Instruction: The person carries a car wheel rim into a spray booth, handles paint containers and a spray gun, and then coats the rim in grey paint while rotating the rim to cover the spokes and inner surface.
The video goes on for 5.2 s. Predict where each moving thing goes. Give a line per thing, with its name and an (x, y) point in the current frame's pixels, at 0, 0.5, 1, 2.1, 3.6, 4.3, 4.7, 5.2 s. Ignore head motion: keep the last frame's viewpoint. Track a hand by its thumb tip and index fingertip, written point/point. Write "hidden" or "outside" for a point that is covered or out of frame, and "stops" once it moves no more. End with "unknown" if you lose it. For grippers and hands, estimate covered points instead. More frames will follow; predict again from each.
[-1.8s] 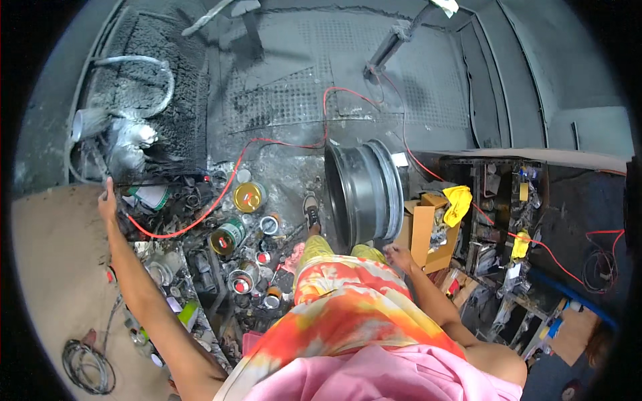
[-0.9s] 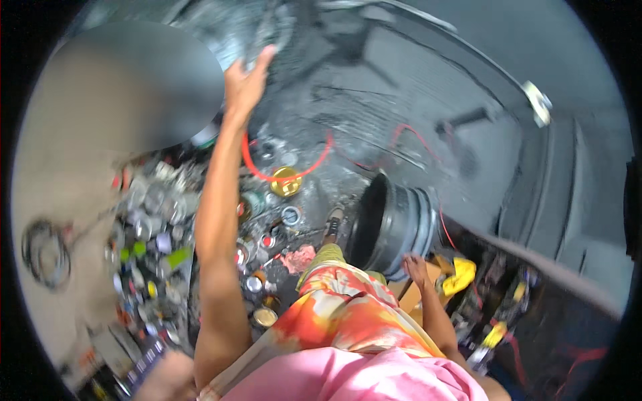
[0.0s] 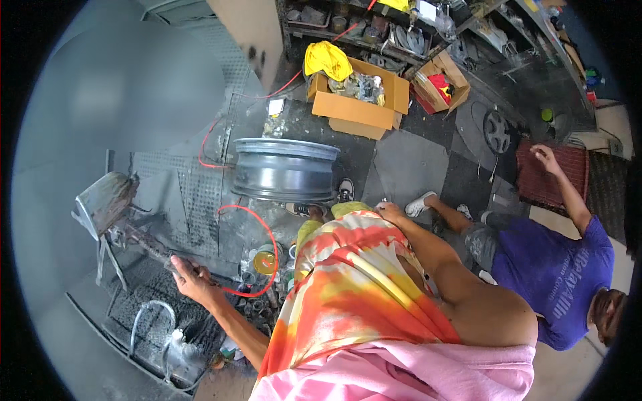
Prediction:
spray gun with metal cup: (128, 226) (150, 219) (156, 226) (189, 189) (293, 160) (368, 76) (393, 61) (370, 115)
red air hose: (273, 241) (288, 236) (268, 237) (207, 238) (252, 213) (301, 94) (309, 119) (318, 130)
left hand: (171, 256)/(184, 261) (198, 256)/(211, 260) (204, 261)/(215, 265) (263, 235)/(258, 236) (216, 208)/(216, 205) (359, 134)/(356, 133) (358, 128)/(353, 126) (319, 149)/(319, 147)
right hand: (374, 207)/(374, 206) (347, 212)/(350, 211) (336, 235)/(343, 230) (210, 224)/(211, 201) (307, 191)/(307, 169) (383, 102)/(381, 91) (409, 78)/(411, 69) (377, 133)/(375, 118)

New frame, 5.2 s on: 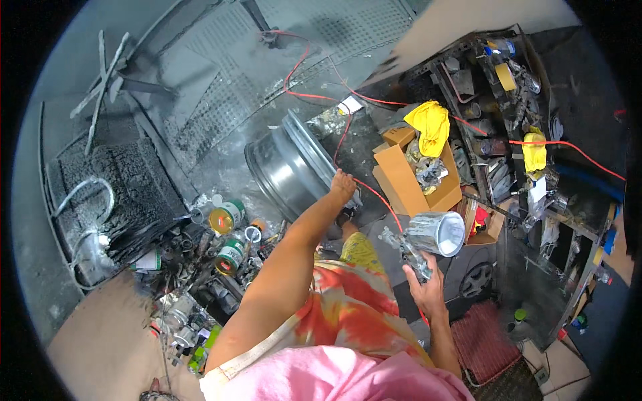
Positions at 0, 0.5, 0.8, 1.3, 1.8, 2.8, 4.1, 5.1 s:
car wheel rim: (296, 170) (277, 150) (264, 135) (261, 130) (259, 125) (235, 151) (226, 123) (227, 117)
spray gun with metal cup: (417, 246) (366, 218) (341, 166) (337, 160) (340, 176) (269, 116) (291, 145) (249, 218)
red air hose: (366, 186) (329, 169) (309, 148) (314, 129) (324, 139) (293, 117) (262, 179) (290, 200)
left hand: (349, 187)/(350, 185) (314, 145)/(315, 132) (298, 124)/(296, 105) (315, 147)/(315, 133) (300, 128)/(285, 110) (240, 163)/(221, 159) (187, 91)/(176, 94) (267, 217)/(264, 209)
right hand: (406, 266)/(418, 250) (351, 233)/(359, 222) (321, 184)/(330, 171) (322, 178)/(330, 165) (330, 192)/(335, 175) (271, 134)/(274, 124) (298, 166)/(294, 152) (267, 223)/(255, 221)

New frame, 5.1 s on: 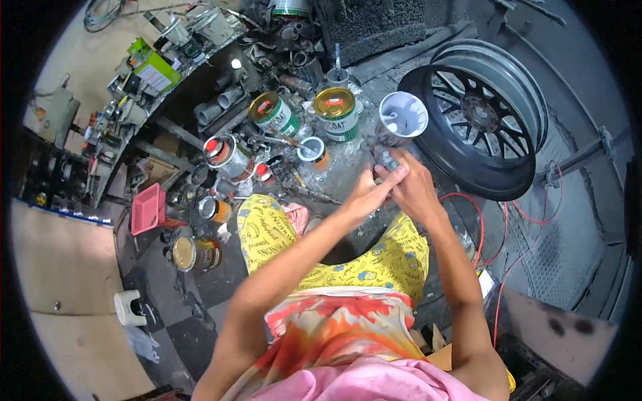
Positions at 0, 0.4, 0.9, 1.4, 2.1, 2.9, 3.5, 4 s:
spray gun with metal cup: (395, 135) (353, 154) (324, 196) (318, 199) (319, 200) (321, 199) (326, 194) (327, 195)
red air hose: (478, 211) (463, 200) (355, 183) stops
open orange can of grey paint: (314, 153) (314, 153) (314, 153) (314, 153) (314, 153) (303, 145) (316, 137) (313, 133)
paint stirring stick: (284, 140) (284, 140) (283, 139) (302, 133) (315, 134) (280, 130) (282, 167) (279, 173)
left hand: (402, 167)/(391, 164) (369, 165)/(361, 163) (334, 193)/(329, 200) (328, 195)/(324, 203) (329, 196)/(325, 206) (331, 195)/(328, 204) (337, 189)/(332, 198) (336, 190)/(332, 200)
right hand: (385, 167)/(388, 146) (371, 181)/(358, 161) (293, 140)/(295, 131) (297, 129)/(303, 124) (315, 144)/(328, 121) (316, 154)/(286, 135) (327, 151)/(295, 153) (327, 150)/(294, 156)

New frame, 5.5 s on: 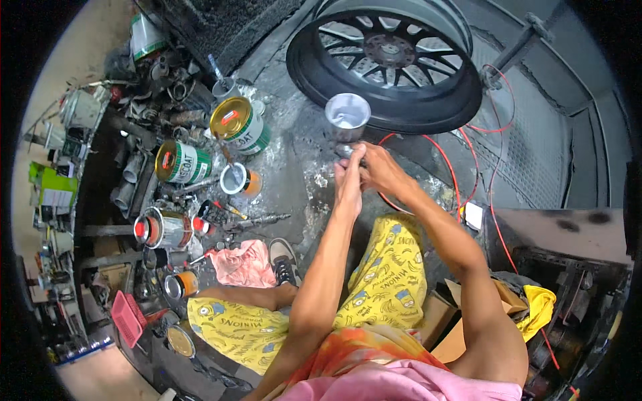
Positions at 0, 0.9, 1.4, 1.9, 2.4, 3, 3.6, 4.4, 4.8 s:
car wheel rim: (384, 60) (384, 60) (396, 58) (373, 54) (364, 59) (358, 63) (357, 57) stops
spray gun with metal cup: (347, 132) (457, 145) (488, 141) (514, 99) (496, 101) (421, 104) (478, 86) (451, 93) (490, 67)
red air hose: (441, 152) (438, 178) (471, 155) (584, 174) (548, 144) (479, 139) (458, 119) (442, 106) (463, 104)
right hand: (352, 164)/(350, 146) (445, 161)/(445, 154) (474, 162)/(480, 156) (500, 129)/(500, 116) (480, 123)/(479, 119) (407, 115)/(409, 114) (462, 86)/(460, 86) (434, 104)/(439, 104) (471, 69)/(471, 69)

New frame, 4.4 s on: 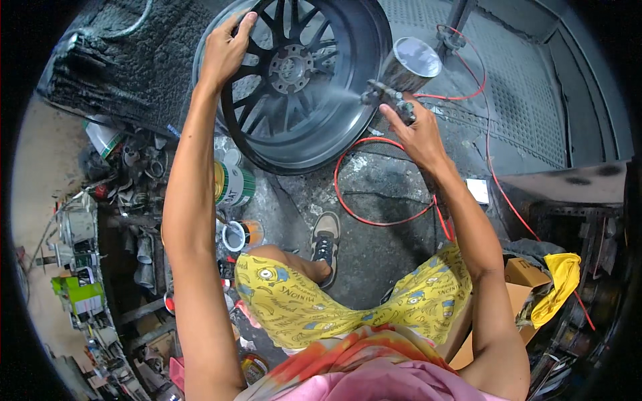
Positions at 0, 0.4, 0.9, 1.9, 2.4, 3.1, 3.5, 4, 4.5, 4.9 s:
spray gun with metal cup: (398, 85) (429, 39) (406, 20) (357, 78) (369, 87) (355, 51) (367, 42) (399, 14) (426, 64) (377, 101)
red air hose: (371, 139) (387, 135) (390, 138) (354, 141) (364, 142) (361, 143) (361, 146) (368, 141) (377, 137) (363, 146)
left hand: (252, 15)/(248, 8) (254, 14)/(253, 8) (245, 11)/(245, 10) (250, 5)/(251, 17) (250, 6)/(253, 19) (244, 5)/(261, 11) (246, 5)/(261, 11) (242, 6)/(262, 10) (258, 7)/(258, 23) (258, 7)/(260, 14)
right hand: (383, 108)/(391, 101) (406, 53)/(409, 50) (382, 32)/(390, 30) (347, 106)/(351, 100) (359, 111)/(367, 101) (340, 77)/(348, 78) (349, 66)/(357, 63) (372, 31)/(381, 28) (414, 78)/(421, 74) (375, 123)/(377, 120)

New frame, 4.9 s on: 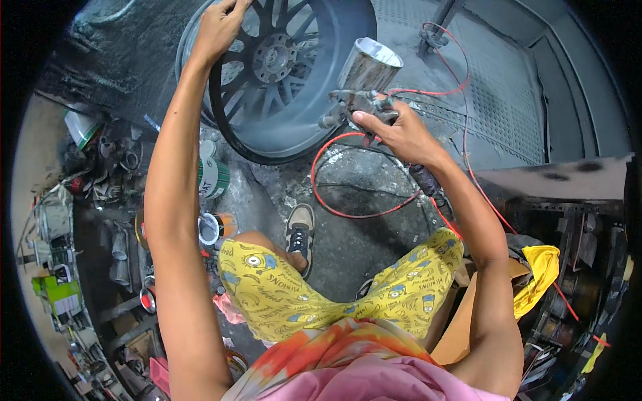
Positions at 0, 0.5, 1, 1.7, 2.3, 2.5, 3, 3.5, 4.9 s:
car wheel rim: (281, 68) (285, 67) (284, 66) (295, 67) (315, 62) (296, 68) (290, 80) (312, 65) (295, 72)
spray gun with metal cup: (363, 92) (444, 54) (430, 102) (421, 99) (495, 85) (453, 99) (430, 120) (439, 110) (433, 66)
red air hose: (346, 135) (373, 127) (373, 140) (395, 166) (403, 160) (395, 158) (392, 156) (403, 158) (403, 151)
left hand: outside outside outside outside (215, 61)/(209, 55) (198, 116)/(210, 114) (225, 148)/(224, 144) (213, 38)/(198, 52) (212, 30)/(211, 34)
right hand: (360, 113)/(361, 111) (424, 72)/(433, 71) (423, 116)/(426, 117) (411, 119)/(415, 115) (474, 98)/(475, 96) (435, 110)/(438, 107) (418, 133)/(424, 129) (425, 122)/(425, 116) (421, 62)/(423, 53)

